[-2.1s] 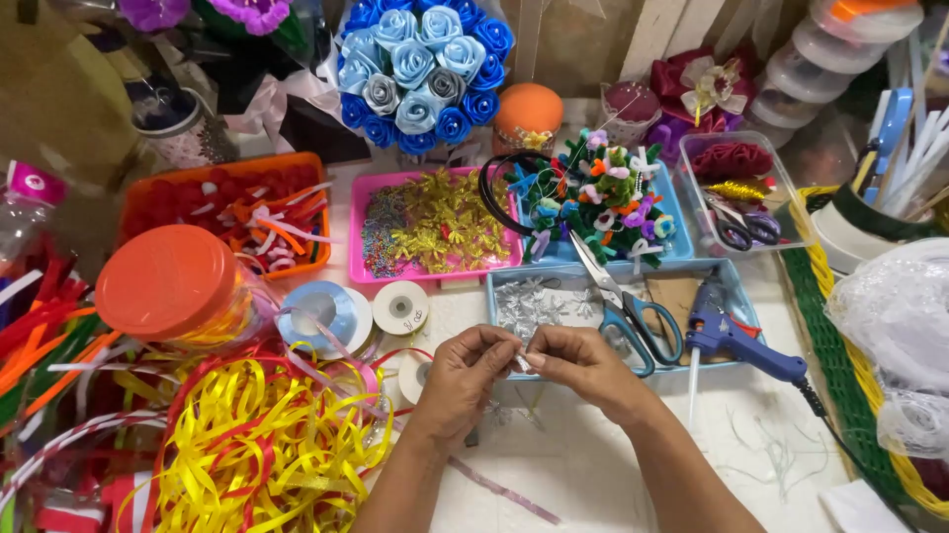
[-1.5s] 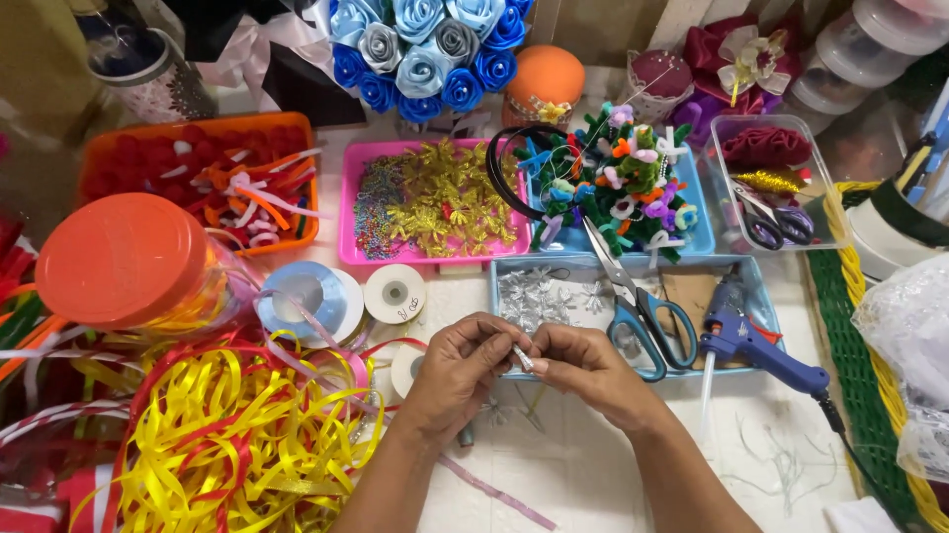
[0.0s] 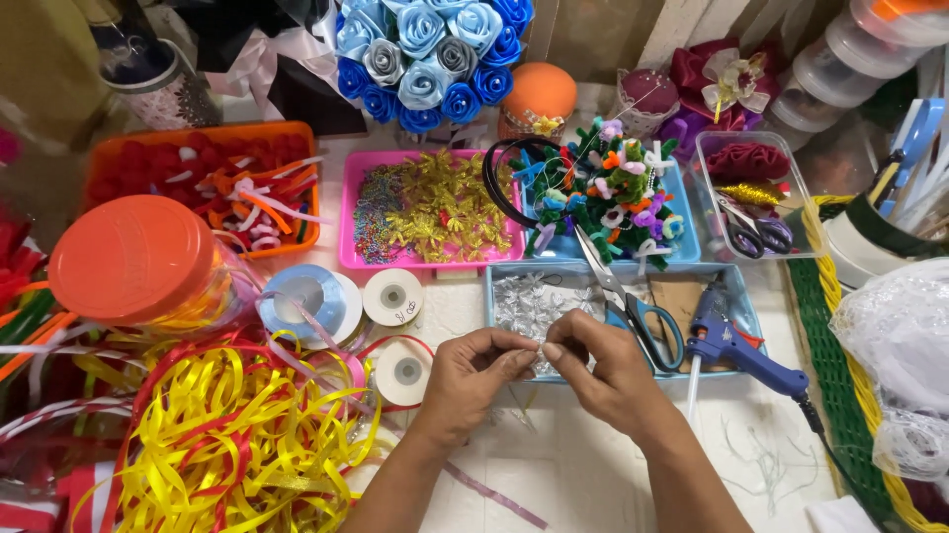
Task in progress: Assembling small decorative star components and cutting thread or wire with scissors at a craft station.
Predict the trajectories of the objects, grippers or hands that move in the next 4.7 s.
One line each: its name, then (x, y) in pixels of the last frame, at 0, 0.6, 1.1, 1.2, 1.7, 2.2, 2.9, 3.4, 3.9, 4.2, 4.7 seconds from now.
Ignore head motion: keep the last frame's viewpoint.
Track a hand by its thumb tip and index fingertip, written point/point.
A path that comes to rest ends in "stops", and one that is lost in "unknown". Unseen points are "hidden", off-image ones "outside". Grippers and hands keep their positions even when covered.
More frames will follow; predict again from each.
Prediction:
small silver star ornament: (540, 348) (534, 347) (508, 340) (503, 339) (531, 361) (527, 344) (517, 336) (525, 361) (526, 370) (525, 373) (535, 355)
left hand: (529, 354)/(533, 346) (529, 352)/(526, 337) (508, 334)/(503, 326) (498, 332)/(498, 323) (526, 369)/(527, 361) (517, 343)/(512, 334) (513, 340)/(512, 334) (519, 362)/(521, 353) (521, 360)/(516, 350) (523, 357)/(517, 352) (528, 353)/(525, 348)
right hand: (545, 346)/(554, 356) (536, 341)/(538, 353) (508, 354)/(509, 368) (504, 357)/(515, 373) (540, 353)/(550, 366) (519, 349)/(520, 361) (525, 342)/(519, 347) (536, 350)/(536, 372) (546, 354)/(542, 374) (542, 354)/(536, 374) (543, 357)/(543, 362)

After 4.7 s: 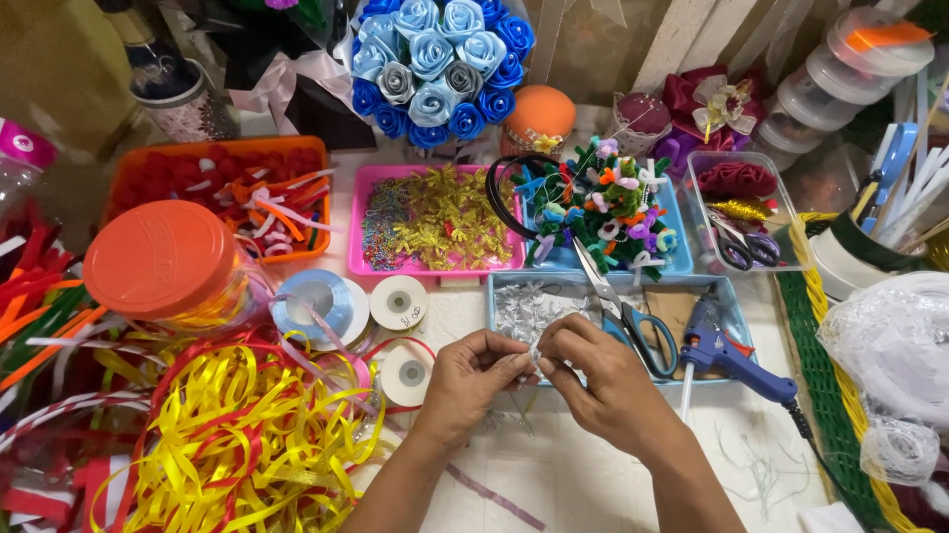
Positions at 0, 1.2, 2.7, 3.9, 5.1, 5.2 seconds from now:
left hand: (528, 358)/(525, 353) (537, 379)/(538, 373) (525, 369)/(521, 362) (520, 364)/(512, 361) (519, 365)/(519, 371) (518, 365)/(520, 368)

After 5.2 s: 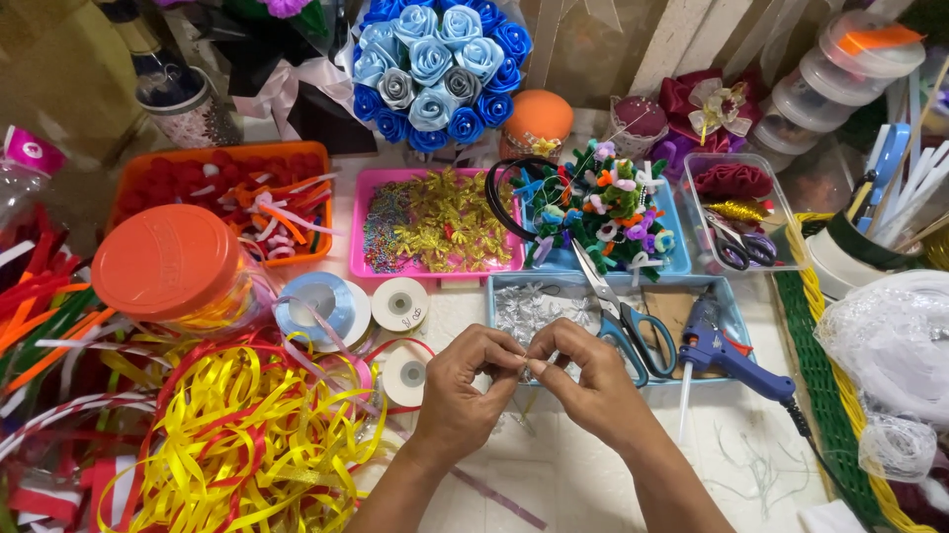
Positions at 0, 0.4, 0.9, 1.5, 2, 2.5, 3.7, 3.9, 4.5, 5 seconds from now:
small silver star ornament: (526, 367) (531, 370) (536, 377) (538, 386) (530, 381) (528, 377) (519, 357) stops
left hand: (518, 364)/(520, 367) (523, 367)/(518, 373) (525, 374)/(516, 372) (527, 378)/(516, 377) (523, 377)/(508, 377) (521, 373)/(504, 372) (512, 360)/(501, 358) (511, 360)/(499, 356) stops
right hand: (531, 361)/(534, 369) (544, 359)/(541, 367) (542, 356)/(531, 368) (535, 376)/(541, 385) (550, 378)/(546, 381) (545, 376)/(547, 377) (522, 367)/(504, 335) (524, 366)/(511, 345) (529, 361)/(531, 378) (529, 354)/(532, 371)

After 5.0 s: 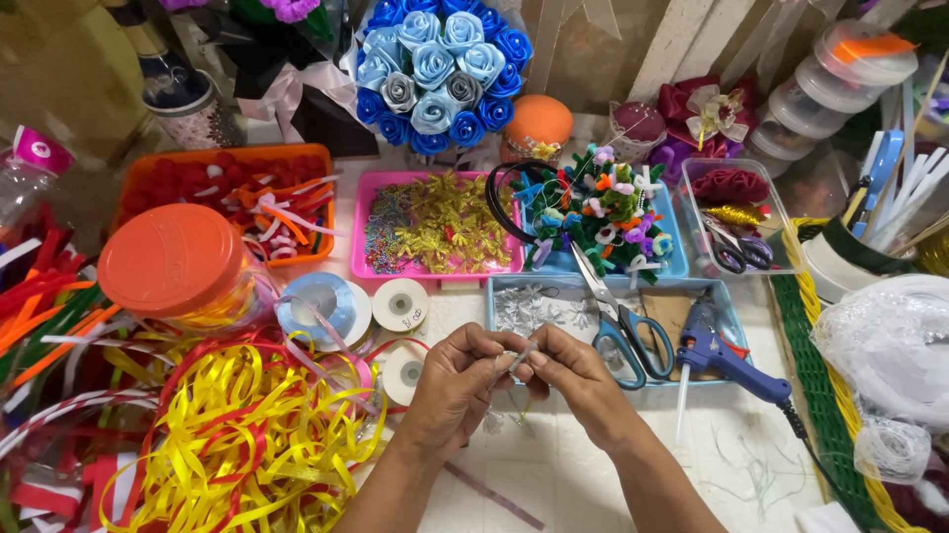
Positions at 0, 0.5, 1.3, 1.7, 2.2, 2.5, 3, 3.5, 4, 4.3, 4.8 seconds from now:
small silver star ornament: (520, 360) (532, 368) (541, 376) (523, 338) (523, 358) (524, 355) (528, 356) (531, 360) (540, 366) stops
left hand: (505, 357)/(493, 359) (515, 367)/(501, 366) (526, 383)/(510, 381) (509, 355)/(501, 351) (518, 358)/(515, 352) (519, 355)/(525, 348) (520, 362)/(525, 346) (517, 362)/(527, 356) (519, 367)/(528, 369) (520, 368)/(519, 369) (521, 375)/(512, 390)
right hand: (529, 354)/(532, 371) (539, 352)/(533, 366) (541, 358)/(545, 370) (550, 346)/(535, 326) (522, 360)/(513, 352) (526, 353)/(531, 362) (537, 347)/(540, 364) (539, 347)/(539, 362) (547, 356)/(552, 364) (549, 346)/(552, 360) (553, 348)/(556, 353)

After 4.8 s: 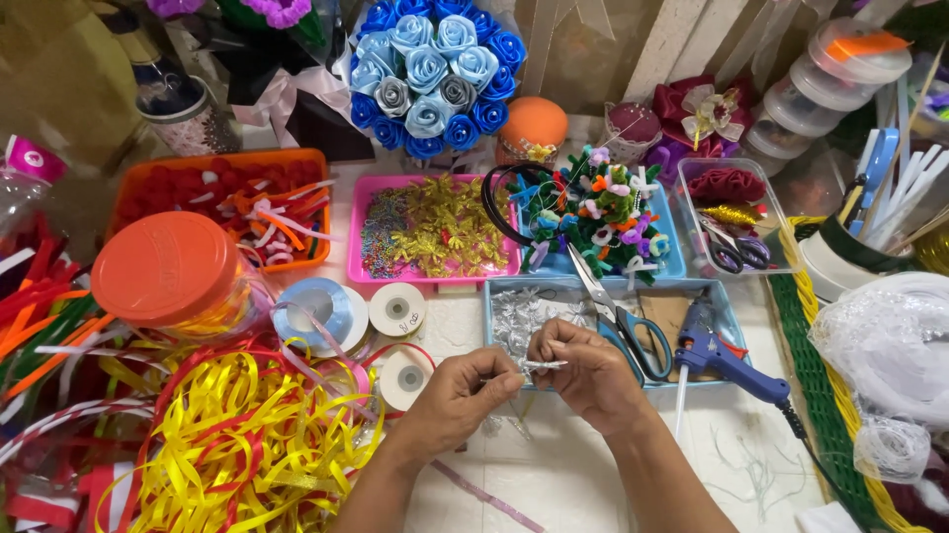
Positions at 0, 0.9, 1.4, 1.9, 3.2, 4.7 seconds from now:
small silver star ornament: (543, 364) (516, 350) (514, 353) (512, 345) (492, 342) (494, 347)
left hand: (519, 378)/(510, 393) (494, 343)/(500, 347) (498, 349)/(496, 364) (493, 341)/(502, 358) (469, 333)/(482, 344) (481, 333)/(486, 347)
right hand: (551, 350)/(554, 355) (554, 333)/(554, 335) (548, 339)/(539, 335) (551, 333)/(544, 333) (516, 355)/(512, 362) (547, 340)/(547, 357)

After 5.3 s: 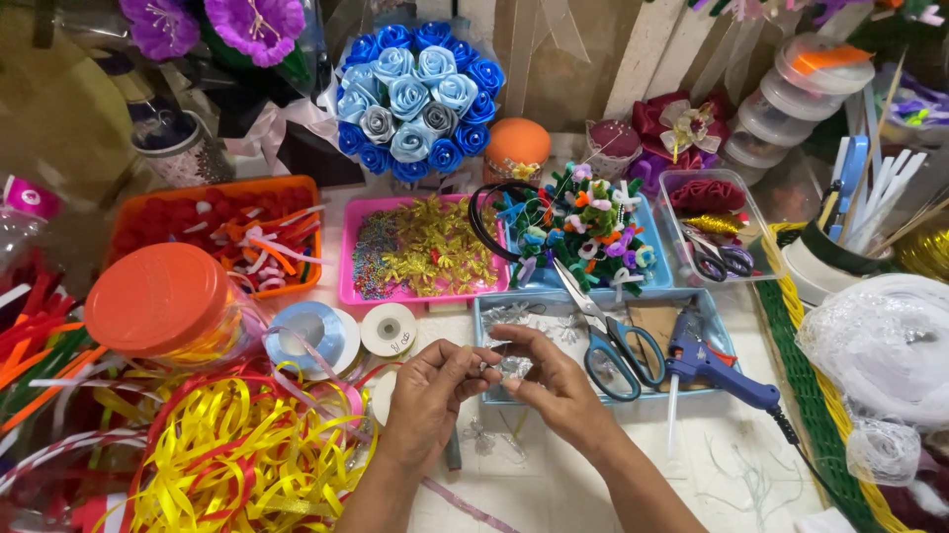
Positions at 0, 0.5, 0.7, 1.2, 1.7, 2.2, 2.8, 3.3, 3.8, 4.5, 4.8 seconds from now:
small silver star ornament: (486, 364) (478, 364) (475, 364) (472, 361) (489, 367) (472, 364) (485, 370) (488, 375) (493, 378) stops
left hand: (467, 350)/(470, 367) (462, 349)/(464, 361) (458, 349)/(461, 361) (457, 348)/(463, 355) (474, 352)/(486, 356) (457, 347)/(469, 357) (468, 351)/(477, 363) (477, 354)/(484, 367) (483, 357)/(492, 369) (478, 361)/(481, 380) (474, 364)/(474, 378)
right hand: (509, 380)/(493, 333) (504, 373)/(497, 376) (498, 385)/(490, 365) (512, 368)/(507, 391) (535, 362)/(523, 383) (549, 354)/(539, 379) (544, 353)/(539, 377) (506, 378)/(507, 391) (510, 375)/(537, 397) (513, 383)/(548, 396) (506, 387)/(540, 405)

